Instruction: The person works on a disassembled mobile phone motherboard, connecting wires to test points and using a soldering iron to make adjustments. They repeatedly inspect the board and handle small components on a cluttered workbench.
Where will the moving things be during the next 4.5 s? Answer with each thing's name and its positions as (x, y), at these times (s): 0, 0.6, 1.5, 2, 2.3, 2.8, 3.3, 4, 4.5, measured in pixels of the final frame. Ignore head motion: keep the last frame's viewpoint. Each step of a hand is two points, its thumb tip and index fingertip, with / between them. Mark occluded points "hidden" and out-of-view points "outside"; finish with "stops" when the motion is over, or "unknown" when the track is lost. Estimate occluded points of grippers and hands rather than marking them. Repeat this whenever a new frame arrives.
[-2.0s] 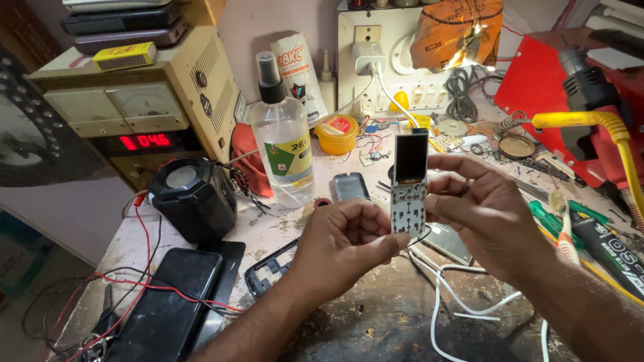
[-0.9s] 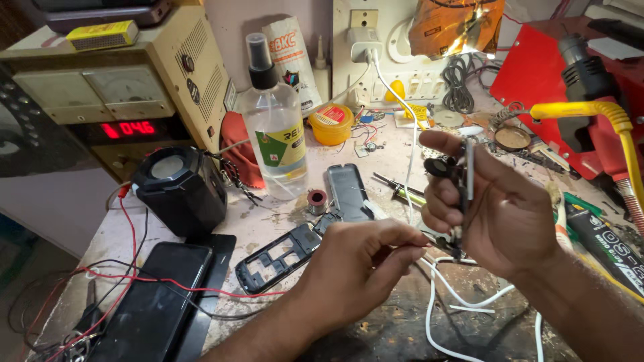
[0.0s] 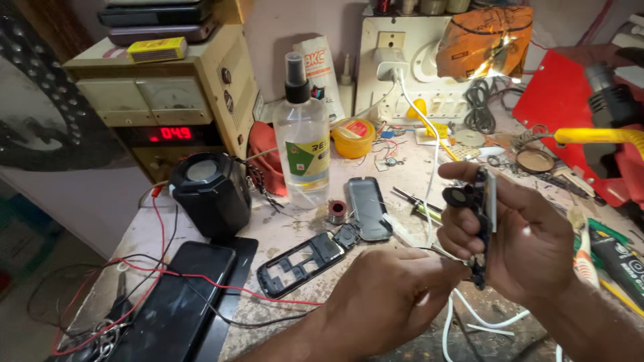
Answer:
phone motherboard with screen: (484, 226) (486, 224) (485, 224) (483, 225) (485, 222) (482, 224) (470, 218) (430, 237) (401, 223)
red power lead wire: (196, 278) (202, 278) (206, 275) (205, 276) (205, 276) (205, 276) (205, 276) (192, 278) (181, 277)
black power lead wire: (208, 305) (214, 305) (215, 304) (214, 304) (215, 303) (214, 303) (217, 296) (211, 298) (197, 290)
left hand: (447, 292)/(448, 287) (453, 290)/(467, 279) (458, 284)/(467, 269) (454, 287)/(465, 269) (454, 282)/(464, 269) (455, 285)/(469, 270) (435, 266)/(439, 260) (432, 240)/(411, 241) (393, 215)/(388, 229)
right hand: (507, 179)/(445, 174) (507, 179)/(450, 174) (508, 176)/(452, 173) (505, 177)/(451, 173) (511, 174)/(457, 170) (505, 177)/(451, 174) (494, 178)/(451, 169) (440, 204)/(422, 196) (435, 175)/(406, 183)

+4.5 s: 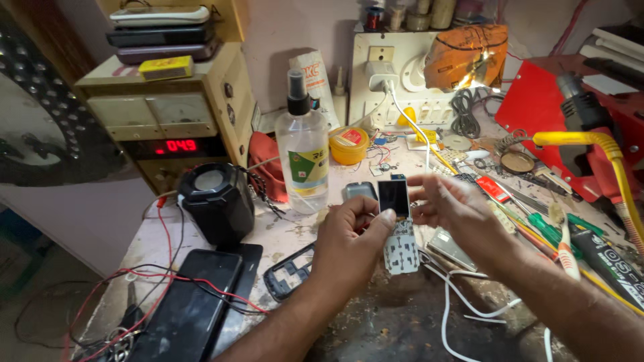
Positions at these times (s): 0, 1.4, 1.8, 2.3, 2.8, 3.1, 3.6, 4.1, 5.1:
phone motherboard with screen: (397, 223) (392, 221) (392, 221) (391, 219) (391, 218) (388, 210) (399, 219) (415, 224) (450, 210)
red power lead wire: (191, 281) (163, 276) (162, 276) (164, 276) (165, 275) (163, 274) (195, 278) (195, 277) (203, 268)
left hand: (391, 215)/(386, 228) (387, 209)/(380, 220) (387, 209)/(380, 219) (386, 208)/(377, 220) (387, 207)/(375, 222) (384, 201)/(375, 210) (395, 214)/(387, 219) (402, 231)/(399, 223) (429, 254)/(437, 241)
right hand: (428, 177)/(400, 185) (368, 117)/(381, 118) (366, 119)/(381, 119) (369, 118)/(383, 117) (370, 118)/(390, 112) (377, 123)/(373, 124) (429, 197)/(401, 178) (428, 205)/(408, 189) (465, 179)/(430, 161)

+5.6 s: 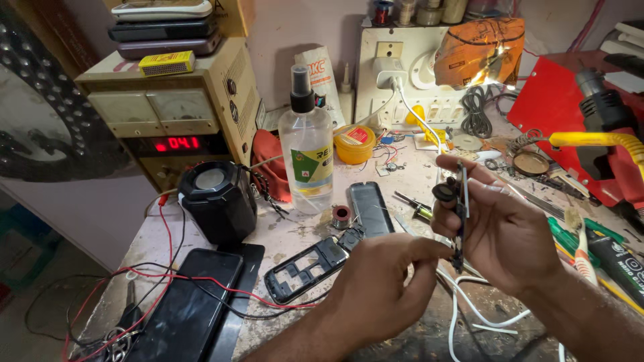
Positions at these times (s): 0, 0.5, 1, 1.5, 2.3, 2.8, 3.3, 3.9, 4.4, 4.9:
black portable speaker: (217, 202) (217, 202) (233, 205) (252, 212) stops
red power lead wire: (201, 279) (180, 275) (180, 275) (184, 269) (188, 258) (190, 255) (194, 249) (198, 245) (213, 278) (212, 281)
black power lead wire: (216, 298) (234, 315) stops
left hand: (428, 262)/(446, 253) (372, 198)/(360, 173) (187, 153)/(194, 179) (194, 203)/(166, 205) (186, 196)/(156, 200) (163, 197)/(153, 205) (172, 200)/(151, 204) (172, 197)/(156, 202) (360, 209)/(367, 202) (436, 257)/(433, 251)

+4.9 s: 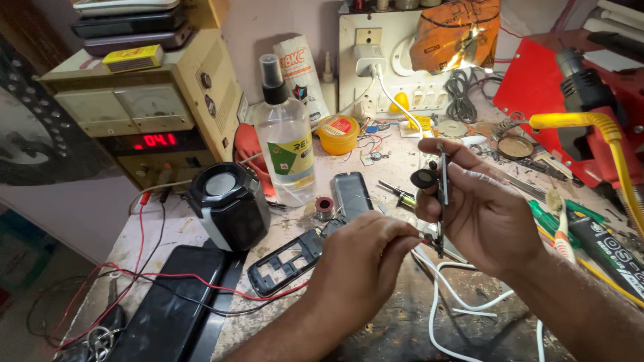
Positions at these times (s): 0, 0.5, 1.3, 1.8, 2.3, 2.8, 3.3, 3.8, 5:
phone motherboard with screen: (441, 199) (439, 202) (441, 202) (440, 207) (436, 209) (433, 210) (428, 213) stops
red power lead wire: (186, 276) (184, 277) (197, 276) (202, 272) (199, 270) (196, 271) (186, 269) stops
left hand: (414, 243)/(411, 237) (426, 260)/(428, 248) (421, 260)/(422, 251) (417, 262)/(420, 263) (420, 260)/(417, 264) (420, 262)/(417, 264) (417, 263)/(414, 266) stops
right hand: (461, 168)/(426, 147) (455, 171)/(423, 151) (458, 170)/(427, 149) (456, 172)/(425, 153) (451, 175)/(420, 155) (450, 179)/(420, 158) (440, 185)/(410, 163) stops

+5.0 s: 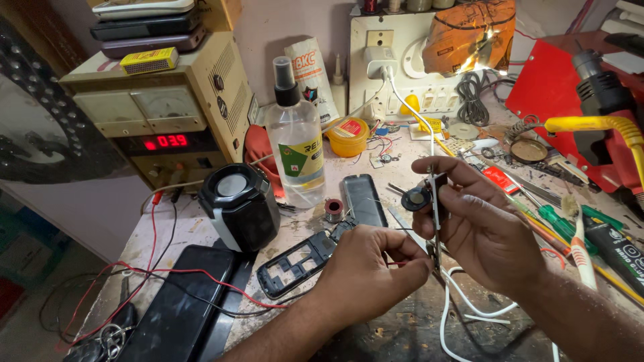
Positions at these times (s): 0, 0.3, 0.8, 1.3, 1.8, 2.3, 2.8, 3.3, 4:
phone motherboard with screen: (436, 218) (436, 218) (435, 219) (440, 211) (421, 223) (405, 225) (387, 218) (366, 209) (380, 216)
black power lead wire: (221, 310) (221, 310) (221, 310) (221, 310) (221, 310) (221, 310) (221, 310) (342, 298) (361, 297)
left hand: (424, 268)/(419, 271) (425, 267)/(420, 272) (425, 269)/(419, 272) (383, 239)/(392, 225) (404, 243)/(388, 193) (429, 252)/(392, 180) (396, 222)/(383, 183) (397, 228)/(371, 182) (405, 234)/(385, 176)
right hand: (449, 190)/(419, 168) (448, 191)/(419, 168) (448, 192)/(418, 169) (451, 178)/(432, 162) (425, 196)/(426, 180) (412, 211)/(416, 194) (415, 211)/(406, 207) (412, 224)/(411, 240) (415, 220)/(422, 236)

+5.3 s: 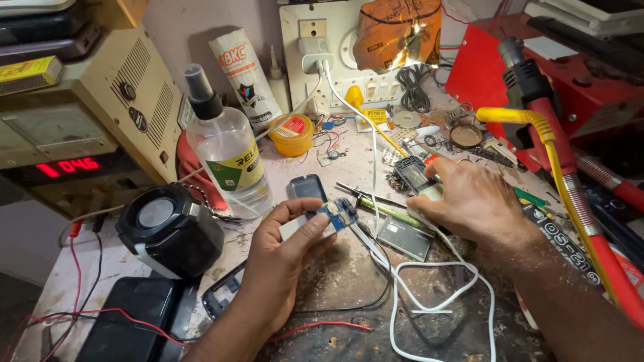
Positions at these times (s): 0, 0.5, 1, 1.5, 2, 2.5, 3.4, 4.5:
phone motherboard with screen: (322, 221) (334, 245) (352, 255) (354, 266) (342, 248) (336, 239) (326, 248) (329, 246)
yellow flux tub: (292, 135) (292, 135) (278, 142) (315, 161) (318, 168) stops
yellow soldering iron: (504, 116) (504, 116) (504, 116) (504, 116) (504, 116) (508, 103) (476, 176) (487, 281)
left hand: (320, 221)/(320, 208) (336, 239)/(338, 227) (345, 256)/(340, 233) (356, 289)/(351, 257) (347, 268)/(341, 241) (339, 254)/(333, 235) (325, 239)/(339, 239) (328, 241)/(336, 244)
right hand: (409, 206)/(435, 177) (350, 195)/(356, 162) (290, 159)/(278, 115) (307, 166)/(314, 119) (393, 157)/(411, 142) (471, 110)/(487, 102) (427, 178)/(436, 170) (479, 271)/(490, 267)

